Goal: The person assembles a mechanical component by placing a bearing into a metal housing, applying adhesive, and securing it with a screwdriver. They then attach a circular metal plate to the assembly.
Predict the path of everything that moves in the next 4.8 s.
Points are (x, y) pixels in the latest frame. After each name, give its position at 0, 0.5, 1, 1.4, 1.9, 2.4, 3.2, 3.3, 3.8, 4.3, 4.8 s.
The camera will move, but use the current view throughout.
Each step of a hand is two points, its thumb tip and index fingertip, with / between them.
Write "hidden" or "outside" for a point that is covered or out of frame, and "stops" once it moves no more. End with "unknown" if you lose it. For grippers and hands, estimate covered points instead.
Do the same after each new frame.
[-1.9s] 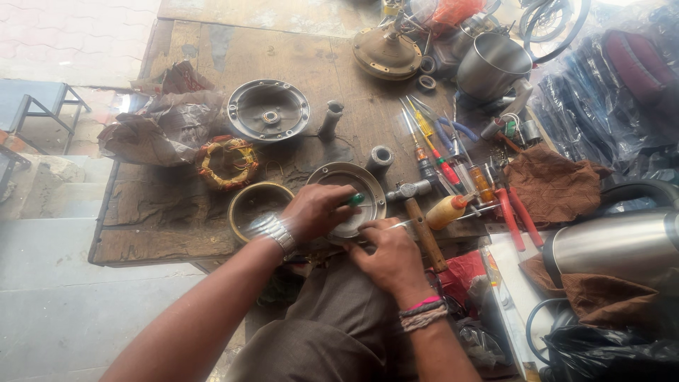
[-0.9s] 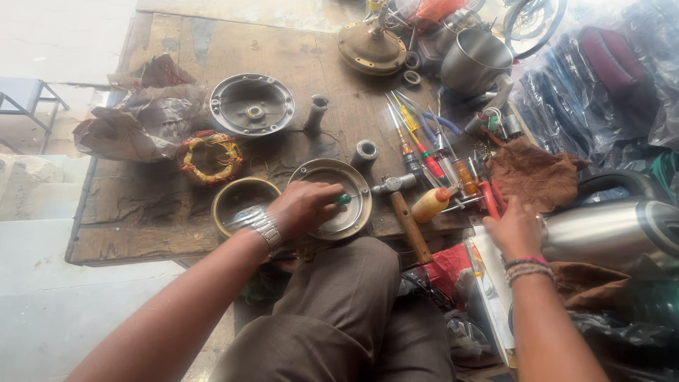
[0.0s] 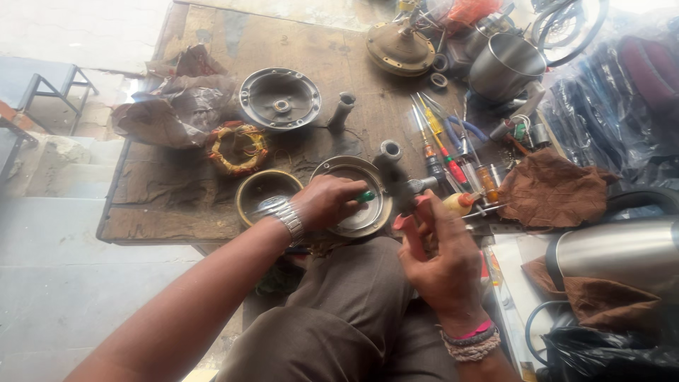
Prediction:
red-handled pliers: (407, 207) (380, 206) (515, 199) (518, 201) (515, 218) stops
left hand: (363, 207)/(361, 197) (363, 207)/(359, 200) (363, 206)/(361, 194) (364, 204)/(360, 195) (363, 213)/(368, 191) (350, 225)/(341, 174) (348, 232)/(338, 178) stops
right hand: (407, 240)/(428, 192) (390, 235)/(398, 193) (487, 222)/(529, 198) (507, 208)/(539, 192) (364, 201)/(363, 181) (352, 182)/(355, 168) (373, 173)/(370, 162) (364, 174)/(363, 163) (377, 187)/(385, 181) (372, 197)/(381, 190) (354, 210)/(366, 202)

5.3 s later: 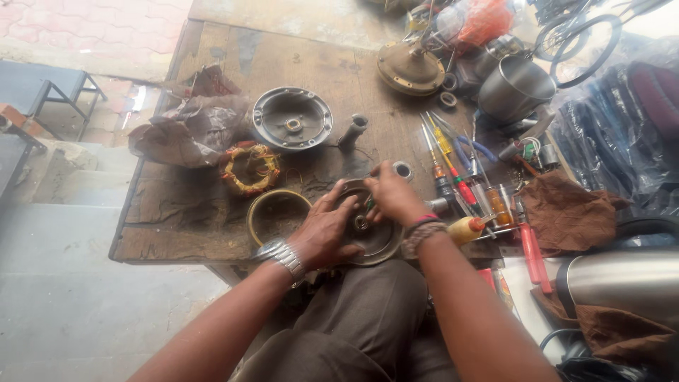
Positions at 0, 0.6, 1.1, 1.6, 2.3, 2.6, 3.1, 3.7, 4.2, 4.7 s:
small green screwdriver: (369, 204) (382, 235) (385, 233) (378, 236) (383, 229) (376, 227) (380, 227) (380, 216) hidden hidden
right hand: (363, 180)/(371, 173) (384, 241)/(390, 228) (384, 237)/(388, 227) (384, 247)/(384, 238) (386, 231)/(392, 223) (380, 230)/(388, 226) (379, 233)/(387, 216) (378, 218)/(376, 206) (380, 229)/(380, 228) (380, 249)/(379, 241)

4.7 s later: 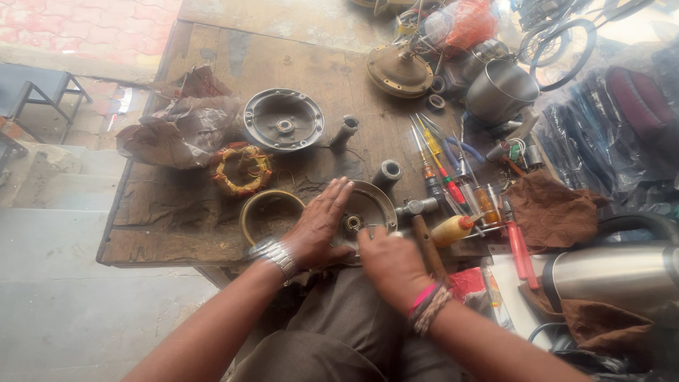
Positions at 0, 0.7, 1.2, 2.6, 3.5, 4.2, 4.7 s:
small green screwdriver: hidden (367, 227) (367, 230) hidden (398, 159) stops
yellowish squeeze bottle with red cap: (452, 230) (452, 230) (452, 230) (452, 230) (452, 230) (431, 226) (395, 236)
right hand: (370, 246)/(369, 238) (370, 234)/(370, 229) (371, 229)/(374, 219) (393, 180)/(406, 181) (494, 213)/(491, 197) (428, 239)/(447, 217) (387, 244)/(405, 220)

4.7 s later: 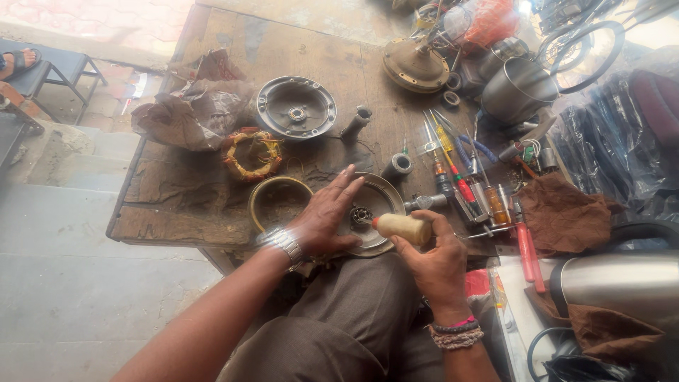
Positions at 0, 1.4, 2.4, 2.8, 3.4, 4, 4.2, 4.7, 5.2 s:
round metal housing cover with maroon back: (362, 214) (360, 215) (362, 214) (363, 215) (367, 213) (379, 211) (379, 215) (369, 208) (384, 237)
yellowish squeeze bottle with red cap: (402, 228) (396, 232) (485, 243) (471, 230) stops
left hand: (357, 246)/(360, 176) (356, 247)/(360, 175) (356, 245)/(360, 176) (357, 243)/(360, 180) (359, 242)/(363, 209) (368, 241)/(374, 205) (362, 236)/(374, 207) (325, 187)/(376, 207) (352, 259)/(381, 237)
right hand: (393, 237)/(412, 213) (387, 239)/(405, 216) (492, 249)/(501, 258) (457, 238)/(488, 225) (388, 220)/(408, 214) (394, 238)/(412, 229) (396, 242)/(413, 228) (398, 261)/(411, 209) (421, 224)/(383, 228)

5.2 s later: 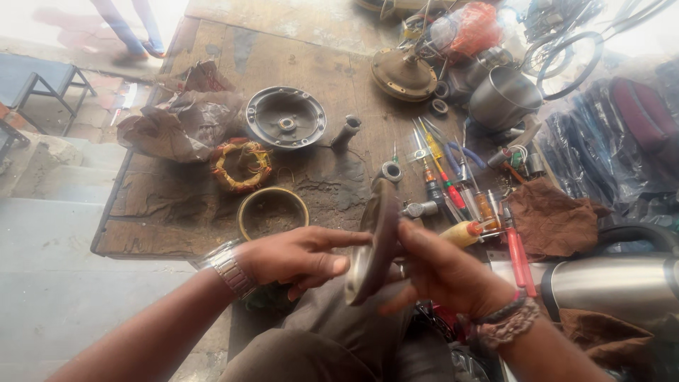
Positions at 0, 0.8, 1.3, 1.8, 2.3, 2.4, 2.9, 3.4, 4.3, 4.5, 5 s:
round metal housing cover with maroon back: (373, 242) (361, 258) (356, 251) (356, 241) (371, 260) (372, 262) (366, 260) (368, 265) (359, 273) (357, 264) (369, 266)
left hand: (341, 265)/(371, 242) (316, 229)/(359, 260) (301, 190)/(363, 240) (293, 195)/(360, 241) (339, 279)/(368, 258) (338, 276)/(367, 260) (313, 207)/(367, 257) (321, 222)/(367, 267) (315, 226)/(363, 270) (314, 215)/(366, 273) (311, 212)/(369, 264)
right hand: (410, 228)/(374, 233) (368, 287)/(378, 205) (398, 231)/(369, 324) (400, 275)/(402, 214) (414, 237)/(351, 268) (420, 240)/(355, 266) (421, 231)/(393, 312) (411, 273)/(376, 238) (391, 255)/(351, 240) (391, 289)/(365, 260) (394, 301)/(398, 218)

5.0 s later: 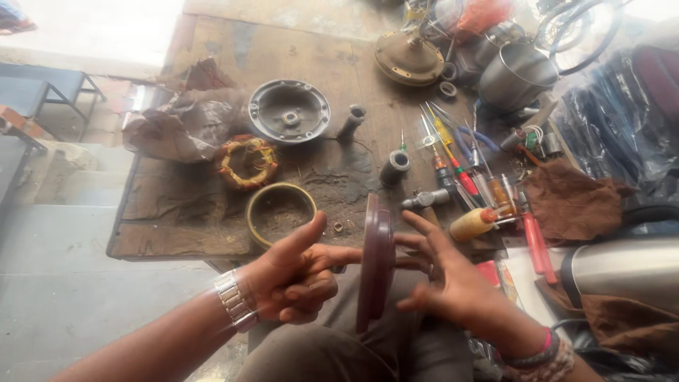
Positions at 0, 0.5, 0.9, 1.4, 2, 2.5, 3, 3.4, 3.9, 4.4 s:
round metal housing cover with maroon back: (375, 262) (380, 282) (367, 272) (369, 274) (376, 277) (366, 273) (369, 262) (371, 261) (378, 259) (384, 280)
left hand: (313, 210)/(375, 259) (335, 267)/(375, 278) (316, 222)/(366, 267) (309, 212)/(373, 268) (337, 264)/(375, 270) (325, 237)/(366, 271) (317, 219)/(368, 266) (322, 220)/(370, 265) (319, 205)/(379, 260) (356, 284)/(382, 273)
right hand: (400, 297)/(403, 212) (420, 236)/(350, 277) (407, 237)/(363, 250) (418, 239)/(389, 282) (402, 279)/(381, 230) (368, 314)/(387, 206) (367, 302)/(389, 205) (368, 309)/(388, 206) (447, 221)/(407, 265) (407, 267)/(381, 242)

